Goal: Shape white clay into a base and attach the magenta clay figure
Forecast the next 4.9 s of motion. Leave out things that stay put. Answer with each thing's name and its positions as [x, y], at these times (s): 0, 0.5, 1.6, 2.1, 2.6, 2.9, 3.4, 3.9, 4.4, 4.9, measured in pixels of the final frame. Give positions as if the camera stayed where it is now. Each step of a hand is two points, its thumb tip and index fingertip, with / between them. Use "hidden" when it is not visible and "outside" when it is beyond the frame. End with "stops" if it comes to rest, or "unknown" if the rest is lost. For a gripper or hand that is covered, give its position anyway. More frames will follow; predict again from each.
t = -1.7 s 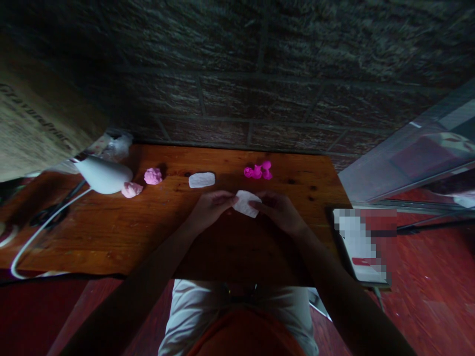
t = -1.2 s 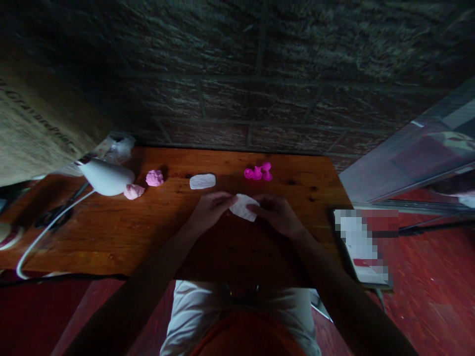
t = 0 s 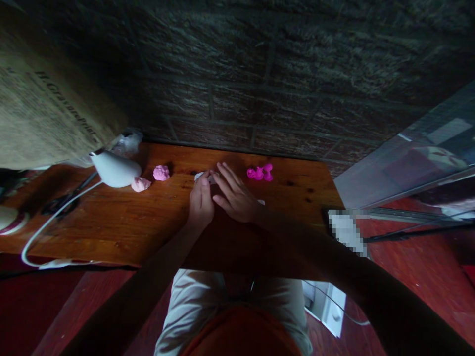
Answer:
flat white clay slab: [260, 203] [260, 203] [260, 203] [260, 203] [255, 212] [254, 191] [244, 179] [235, 181] stops
flat white clay slab: [202, 177] [202, 177] [202, 177] [202, 177] [210, 178] [223, 183] [228, 189] [230, 197] stops
left hand: [205, 180]/[215, 171] [193, 183]/[202, 166] [257, 235]/[252, 204] [259, 239]/[254, 208] [211, 184]/[214, 177] [223, 186]/[231, 184] [225, 197]/[225, 177] [226, 191]/[223, 178] [228, 188]/[227, 183] [230, 190]/[228, 184]
right hand: [214, 199]/[209, 174] [230, 182]/[224, 163] [254, 227]/[253, 203] [259, 220]/[256, 201] [258, 210]/[255, 206] [256, 192]/[251, 189] [246, 184]/[240, 181] [239, 187]/[234, 185] stops

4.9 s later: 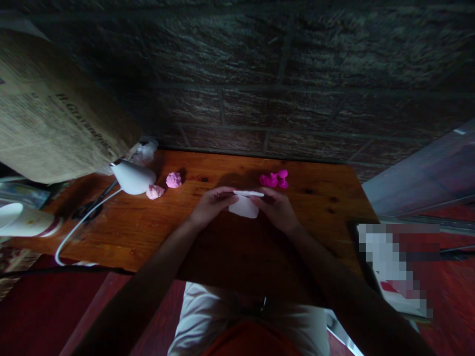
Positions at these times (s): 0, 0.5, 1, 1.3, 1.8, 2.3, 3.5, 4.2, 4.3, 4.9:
left hand: [240, 199]/[239, 192] [239, 199]/[239, 195] [241, 202]/[239, 199] [241, 202]/[240, 200] [241, 203]/[240, 200] [241, 200]/[239, 199] [241, 202]/[241, 201] [242, 203]/[243, 201] [242, 204]/[244, 201] [242, 206]/[244, 205]
right hand: [250, 197]/[248, 194] [250, 200]/[249, 195] [250, 202]/[251, 201] [249, 203]/[250, 202] [248, 203]/[248, 202] [249, 203]/[247, 198] [251, 201]/[249, 203] [250, 202]/[250, 205] [250, 201]/[250, 204] [248, 203]/[246, 202]

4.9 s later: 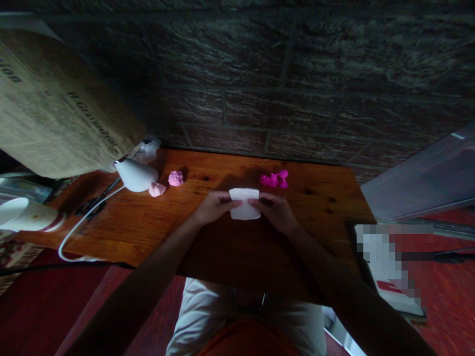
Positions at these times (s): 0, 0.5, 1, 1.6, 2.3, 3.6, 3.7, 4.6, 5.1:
flat white clay slab: [244, 195] [251, 191] [256, 192] [252, 197] [250, 197] [253, 195] stops
flat white clay slab: [245, 211] [244, 207] [241, 204] [239, 204] [238, 204] [240, 204] [240, 204] [240, 202] [239, 207]
left hand: [244, 205]/[245, 203] [243, 199]/[244, 193] [242, 195]/[238, 188] [242, 194]/[238, 193] [242, 193]/[240, 193] [242, 196]/[238, 191] [241, 196]/[238, 190] [244, 196]/[245, 198] [243, 198]/[243, 192]
right hand: [249, 202]/[247, 201] [252, 200]/[251, 196] [252, 197]/[254, 195] [248, 200]/[244, 190] [246, 200]/[241, 195] [248, 199]/[249, 205] [247, 200]/[249, 206] [248, 200]/[248, 199] [244, 201]/[246, 200]

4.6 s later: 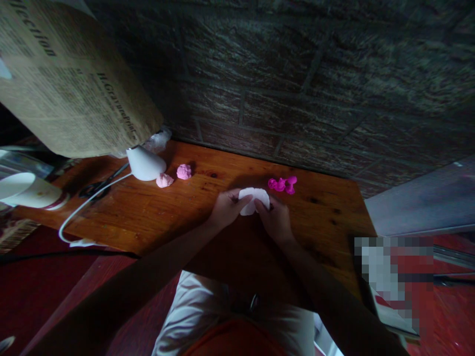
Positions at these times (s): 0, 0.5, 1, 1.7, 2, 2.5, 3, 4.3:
flat white clay slab: [247, 203] [247, 207] [251, 211] [252, 212] [251, 216] [252, 213] stops
left hand: [253, 197]/[252, 199] [252, 199]/[252, 193] [252, 202]/[251, 196] [252, 203]/[249, 198] [252, 208]/[248, 208] [252, 207]/[253, 205] [252, 205]/[253, 202] [253, 204]/[247, 205]
right hand: [256, 201]/[255, 200] [253, 201]/[253, 200] [254, 201]/[258, 189] [255, 205]/[254, 198] [254, 208]/[253, 204] [256, 206]/[254, 198] [260, 206]/[257, 204] [259, 204]/[255, 204]

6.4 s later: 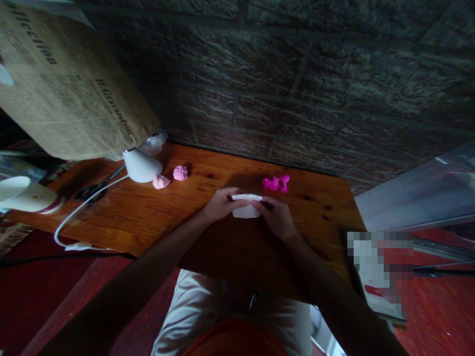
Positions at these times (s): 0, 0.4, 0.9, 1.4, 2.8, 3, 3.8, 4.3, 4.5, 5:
flat white clay slab: [247, 198] [248, 197] [254, 195] [255, 195] [254, 193] [256, 191] [257, 191] [255, 193] stops
flat white clay slab: [246, 211] [247, 210] [251, 207] stops
left hand: [251, 203]/[249, 199] [251, 202]/[249, 198] [248, 200]/[242, 205] [248, 200]/[244, 199] [246, 200]/[242, 201] [247, 200]/[245, 195] [247, 201]/[244, 192] [248, 200]/[244, 200] [248, 200]/[241, 203] [249, 201]/[240, 205]
right hand: [253, 202]/[251, 204] [253, 201]/[252, 203] [257, 199]/[255, 201] [258, 198]/[255, 199] [260, 198]/[256, 198] stops

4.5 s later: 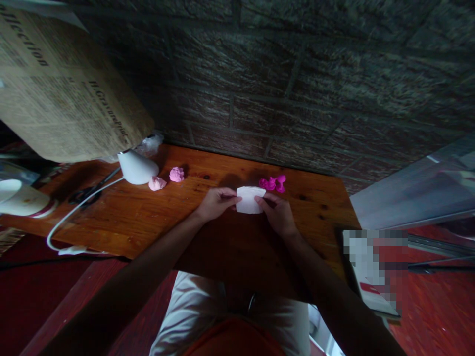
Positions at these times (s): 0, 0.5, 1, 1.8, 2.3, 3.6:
flat white clay slab: [251, 195] [250, 195] [246, 198] [247, 200] [246, 204] [251, 196]
left hand: [244, 201]/[237, 204] [245, 201]/[237, 206] [245, 201]/[238, 205] [237, 201]/[242, 199] [231, 197]/[242, 195] [245, 206]/[245, 194]
right hand: [256, 197]/[253, 198] [255, 198]/[253, 196] [253, 200]/[253, 200] [257, 201]/[254, 199] [261, 196]/[254, 203] [257, 208]/[257, 197]

